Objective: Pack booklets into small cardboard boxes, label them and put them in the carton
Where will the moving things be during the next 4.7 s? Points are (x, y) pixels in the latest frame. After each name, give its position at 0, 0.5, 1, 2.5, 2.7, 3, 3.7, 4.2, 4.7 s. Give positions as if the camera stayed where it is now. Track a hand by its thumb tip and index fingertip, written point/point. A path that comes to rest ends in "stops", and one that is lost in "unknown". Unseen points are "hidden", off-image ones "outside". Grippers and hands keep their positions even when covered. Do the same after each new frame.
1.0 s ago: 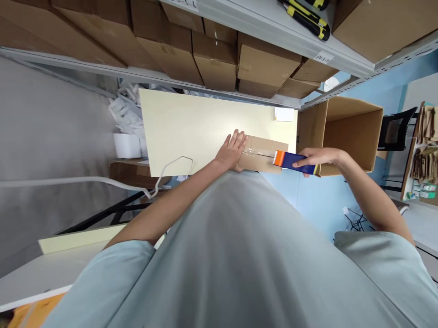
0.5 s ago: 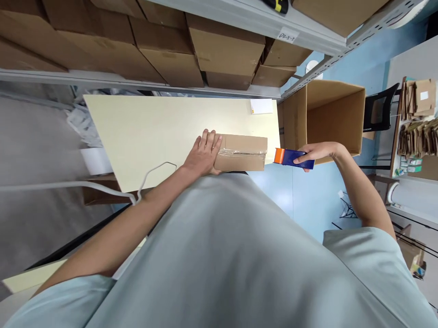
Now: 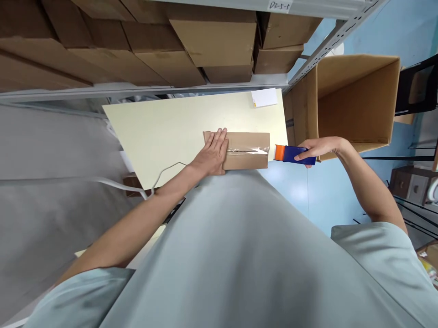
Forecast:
small brown cardboard box: (237, 150) (241, 149) (213, 150) (213, 149) (212, 152) (198, 152) (185, 170) (186, 161) (210, 153)
orange and blue tape dispenser: (295, 155) (298, 153) (270, 146) (265, 144) (270, 140) (263, 112) outside outside outside
left hand: (230, 173)/(232, 137) (242, 172)/(247, 141) (218, 172)/(217, 144) (219, 174)/(220, 146) (220, 172)/(221, 146) (226, 162)/(226, 132) (124, 33)/outside (168, 145)/(149, 126) (192, 162)/(178, 152)
right hand: (292, 162)/(305, 164) (297, 162)/(307, 162) (267, 155)/(278, 155) (262, 154)/(267, 151) (261, 149)/(263, 145) (257, 122)/(266, 116) outside (208, 56)/(210, 16) (248, 157)/(250, 142)

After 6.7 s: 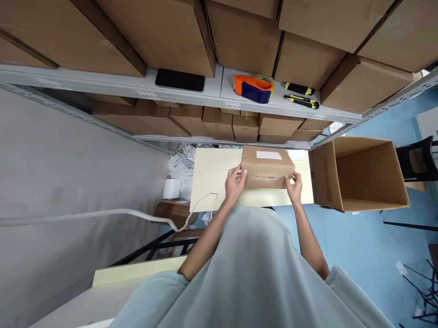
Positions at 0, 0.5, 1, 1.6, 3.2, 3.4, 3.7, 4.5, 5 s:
white adhesive label: (297, 155) (297, 155) (297, 155) (297, 155) (313, 171) (318, 174) (309, 169) (266, 198) (261, 181)
right hand: (286, 176)/(290, 172) (279, 187)/(281, 185) (287, 177)/(286, 173) (289, 162)/(285, 158) (323, 174)/(314, 174) (324, 176)/(318, 177) (310, 172)/(306, 173) (262, 192)/(262, 191) (261, 180)/(263, 174)

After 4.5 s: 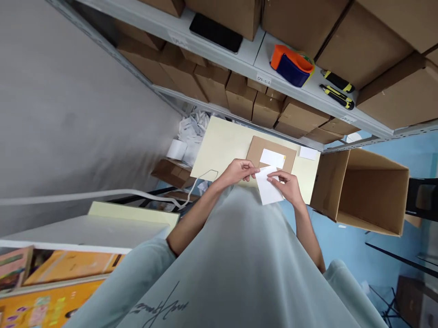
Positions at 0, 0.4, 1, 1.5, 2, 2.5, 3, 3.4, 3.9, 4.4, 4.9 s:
white adhesive label: (269, 185) (271, 166) (276, 164) (274, 164) (271, 163) (252, 166) (254, 173) (253, 169) (249, 166) (261, 168) (272, 163)
white label backing paper: hidden hidden hidden hidden hidden hidden hidden (242, 156) (215, 151) (123, 69) hidden
left hand: (262, 171)/(254, 175) (253, 176)/(254, 181) (250, 179)/(250, 179) (248, 179)/(247, 179) (249, 177)/(247, 178) (250, 176)/(249, 178) (252, 175)/(251, 178) (244, 170)/(242, 171) (204, 140)/(203, 143) (156, 74)/(150, 72) (244, 149)/(243, 150)
right hand: (268, 177)/(267, 177) (272, 165)/(275, 160) (277, 166)/(281, 157) (272, 165)/(277, 156) (267, 164)/(272, 156) (250, 175)/(251, 176) (252, 172)/(251, 174) (258, 168)/(256, 171) (255, 169)/(256, 173) (260, 169)/(260, 174) (273, 165)/(271, 168)

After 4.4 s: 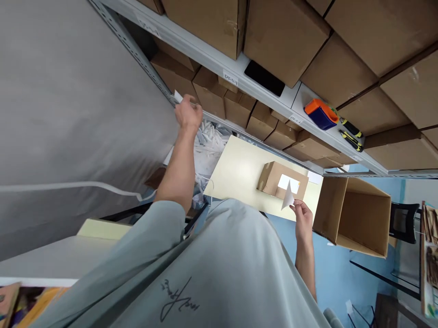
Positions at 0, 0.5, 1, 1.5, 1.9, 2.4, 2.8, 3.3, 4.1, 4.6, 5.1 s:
white adhesive label: (288, 196) (300, 192) (298, 188) (300, 193) (301, 196) (286, 199) (296, 196) (292, 184) (287, 183) stops
left hand: (206, 104)/(199, 101) (279, 180)/(278, 180) (300, 193)/(292, 195) (306, 199)/(296, 200) (308, 201)/(298, 201) (293, 202)/(292, 197) (299, 201)/(293, 202) (296, 190)/(292, 192) (290, 189)/(290, 191) (288, 188)/(288, 190) (290, 191)/(290, 194)
right hand: (296, 201)/(292, 204) (307, 198)/(303, 200) (297, 208)/(294, 207) (310, 199)/(306, 197) (307, 200)/(305, 202) (296, 213)/(295, 216) (309, 202)/(308, 204) (300, 182)/(299, 183) (293, 178)/(292, 180) (291, 176)/(289, 177) (296, 179)/(292, 177)

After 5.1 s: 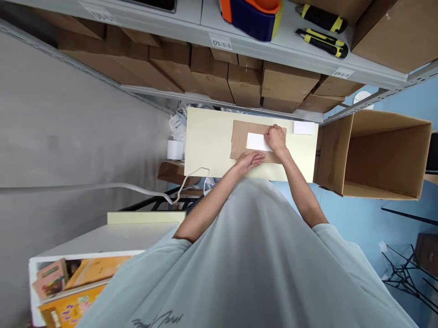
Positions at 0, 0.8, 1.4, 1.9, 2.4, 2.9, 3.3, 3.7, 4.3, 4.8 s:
small brown cardboard box: (258, 142) (258, 142) (258, 142) (258, 142) (258, 142) (259, 144) (253, 142) (252, 147) (234, 133) (225, 131)
white adhesive label: (259, 142) (260, 143) (260, 143) (260, 143) (260, 143) (261, 143) (255, 139) (248, 133) (236, 124) (228, 128)
left hand: (260, 150)/(263, 153) (254, 146)/(252, 133) (257, 149)/(259, 136) (256, 151)/(256, 137) (255, 156)/(254, 141) (241, 163)/(234, 148) (225, 136)/(224, 133) (228, 142)/(225, 138) (207, 138)/(207, 135) (184, 87)/(186, 79)
right hand: (268, 134)/(265, 133) (271, 150)/(275, 138) (261, 147)/(264, 135) (263, 148)/(265, 137) (263, 152)/(266, 140) (272, 164)/(281, 155) (278, 144)/(277, 146) (277, 145)/(275, 147) (257, 152)/(258, 152) (254, 51)/(256, 32)

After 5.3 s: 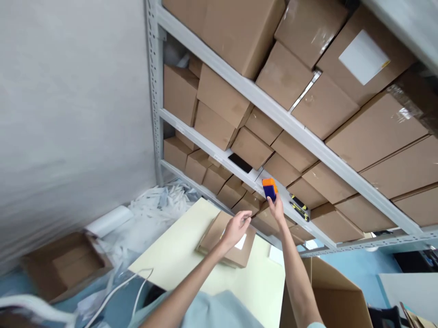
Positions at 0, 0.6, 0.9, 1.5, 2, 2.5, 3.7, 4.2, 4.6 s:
small brown cardboard box: (227, 241) (227, 241) (227, 241) (227, 241) (227, 241) (227, 241) (227, 241) (227, 241) (234, 230)
orange and blue tape dispenser: (270, 190) (263, 231) (253, 236) (259, 248) (266, 260) (264, 286) (269, 276) (266, 275) (264, 280)
left hand: (250, 218)/(253, 214) (246, 241)/(249, 235) (236, 241)/(238, 229) (230, 235)/(243, 227) (240, 253)/(248, 256) (248, 279)/(251, 282) (229, 262)/(229, 263) (234, 253)/(225, 250) (247, 245)/(238, 241)
right hand: (268, 196)/(270, 194) (250, 244)/(249, 235) (240, 246)/(241, 241) (256, 254)/(250, 250) (266, 266)/(262, 272) (263, 302)/(265, 300) (268, 286)/(272, 279) (263, 285)/(267, 281) (261, 290)/(265, 286)

